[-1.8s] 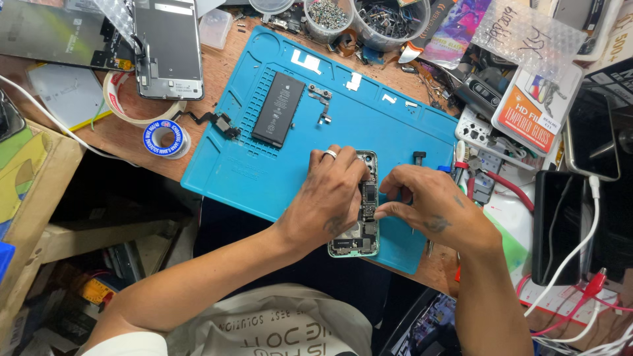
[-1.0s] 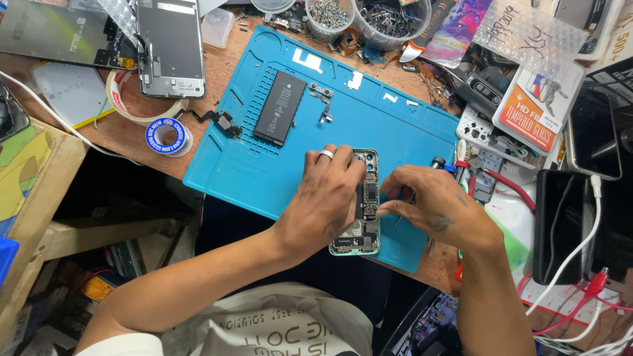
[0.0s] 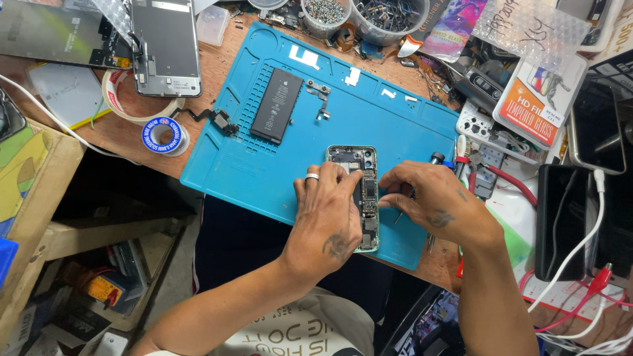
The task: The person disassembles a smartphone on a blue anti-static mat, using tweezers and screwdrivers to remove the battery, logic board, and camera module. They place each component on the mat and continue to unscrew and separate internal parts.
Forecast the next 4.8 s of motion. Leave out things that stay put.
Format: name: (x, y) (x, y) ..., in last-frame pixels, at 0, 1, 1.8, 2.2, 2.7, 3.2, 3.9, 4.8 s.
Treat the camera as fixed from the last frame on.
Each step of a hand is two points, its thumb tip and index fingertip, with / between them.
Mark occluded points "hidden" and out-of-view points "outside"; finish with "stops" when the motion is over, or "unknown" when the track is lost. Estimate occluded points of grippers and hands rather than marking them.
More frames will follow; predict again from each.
left hand: (350, 203)/(356, 177) (357, 198)/(360, 179) (355, 191)/(360, 169) (355, 193)/(360, 175) (359, 189)/(364, 174) (359, 237)/(364, 224) (362, 262)/(364, 221) (361, 263)/(364, 224)
right hand: (379, 206)/(382, 185) (382, 205)/(385, 185) (381, 203)/(383, 184) (380, 204)/(384, 186) (382, 204)/(385, 187) (396, 244)/(369, 223) (448, 229)/(445, 205) (435, 229)/(444, 230)

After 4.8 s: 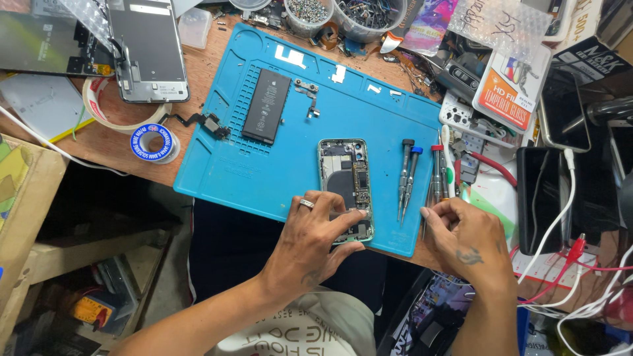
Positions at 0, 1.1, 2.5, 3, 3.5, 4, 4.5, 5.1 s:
metal tweezers: (428, 203) (443, 231) (426, 211) (458, 214) (430, 210) (419, 213) stops
left hand: (362, 251)/(362, 214) (373, 188)/(375, 184) (236, 206)/(216, 236) (373, 247)/(364, 206) (365, 256)/(366, 214) stops
right hand: (426, 214)/(434, 214) (446, 255)/(454, 238) (423, 206)/(432, 193) (431, 209)/(431, 198) (418, 211)/(429, 203) (405, 214)/(415, 206) stops

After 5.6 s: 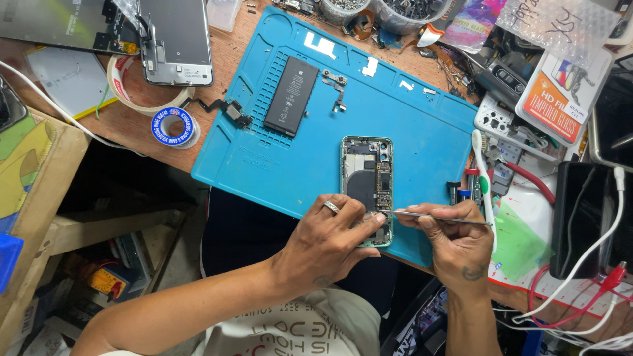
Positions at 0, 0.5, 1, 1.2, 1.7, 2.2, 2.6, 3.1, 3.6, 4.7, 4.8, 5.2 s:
metal tweezers: (439, 218) (437, 221) (441, 219) (444, 218) (445, 222) (443, 227) (442, 224) (438, 233) (428, 254) (432, 247) stops
right hand: (426, 218)/(435, 213) (424, 220)/(434, 220) (428, 219)/(441, 214) (433, 218)/(444, 214) (432, 220)/(445, 214) (428, 224)/(443, 220) (429, 221)/(442, 217) (425, 230)/(440, 226) (413, 247)/(427, 248) (415, 232)/(431, 234) (414, 232)/(431, 234) (415, 240)/(430, 241)

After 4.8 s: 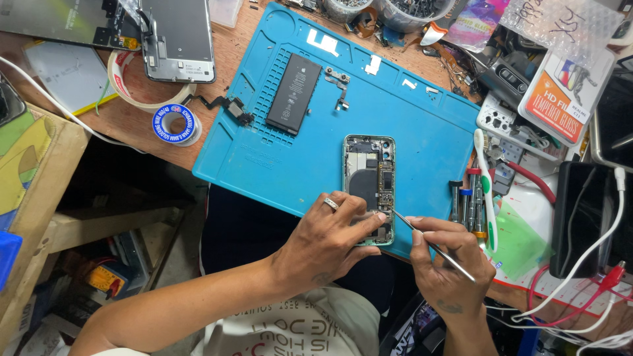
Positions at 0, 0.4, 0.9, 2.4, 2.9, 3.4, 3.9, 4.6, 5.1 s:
metal tweezers: (434, 245) (435, 248) (429, 251) (463, 202) (440, 201) (446, 175) stops
left hand: (379, 257)/(382, 218) (379, 257)/(382, 217) (378, 256)/(383, 215) (380, 228)/(377, 174) (392, 231)/(376, 173) (391, 226)/(369, 168) (386, 219)/(367, 168) (374, 218)/(372, 168) (373, 222)/(369, 170)
right hand: (416, 230)/(433, 233) (417, 239)/(432, 239) (413, 242)/(430, 245) (441, 205)/(528, 156) (424, 206)/(445, 162) (398, 205)/(400, 190) (397, 201)/(399, 189) (396, 203)/(400, 190) (383, 200)/(390, 166)

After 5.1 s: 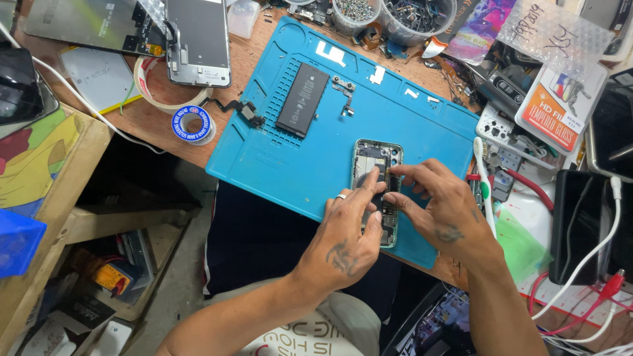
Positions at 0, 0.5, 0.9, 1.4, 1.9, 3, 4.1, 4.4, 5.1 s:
metal tweezers: (446, 177) (446, 177) (446, 177) (446, 177) (446, 177) (446, 177) (439, 204) (471, 184) (457, 171)
left hand: (377, 220)/(373, 171) (376, 221)/(375, 170) (384, 176)/(387, 167) (385, 160)/(387, 155) (373, 154)/(378, 150) (374, 168)/(377, 156) (383, 175)/(377, 167) stops
right hand: (386, 201)/(393, 169) (393, 195)/(391, 169) (406, 182)/(411, 166) (406, 173)/(409, 163) (393, 168)/(401, 152) (418, 145)/(418, 152) (441, 210)/(457, 193) (469, 191)/(469, 178) (450, 171)/(459, 166)

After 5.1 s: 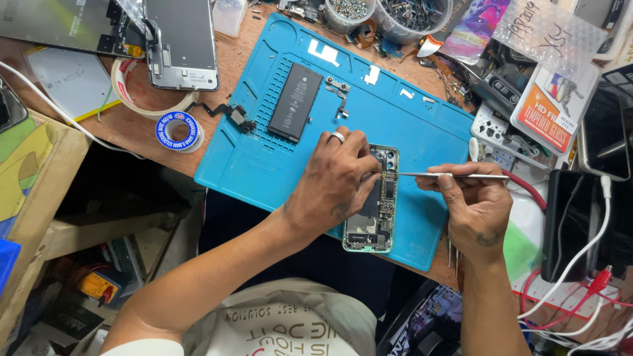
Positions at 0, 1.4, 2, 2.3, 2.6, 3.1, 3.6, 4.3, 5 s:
metal tweezers: (452, 176) (452, 165) (444, 174) (448, 166) (449, 161) (450, 162) (442, 164) (443, 181) (440, 182)
left hand: (377, 179)/(372, 177) (385, 193)/(373, 180) (386, 192)/(373, 179) (385, 193)/(372, 179) (386, 192)/(374, 179) (387, 192)/(374, 179) (386, 192)/(381, 175) (390, 207)/(387, 182) (388, 208)/(384, 184)
right hand: (444, 175)/(453, 170) (445, 167)/(454, 159) (431, 178)/(444, 171) (441, 167)/(452, 159) (446, 163)/(454, 157) (448, 163)/(455, 155) (447, 164)/(449, 156) (438, 182)/(452, 177) (428, 183)/(442, 177)

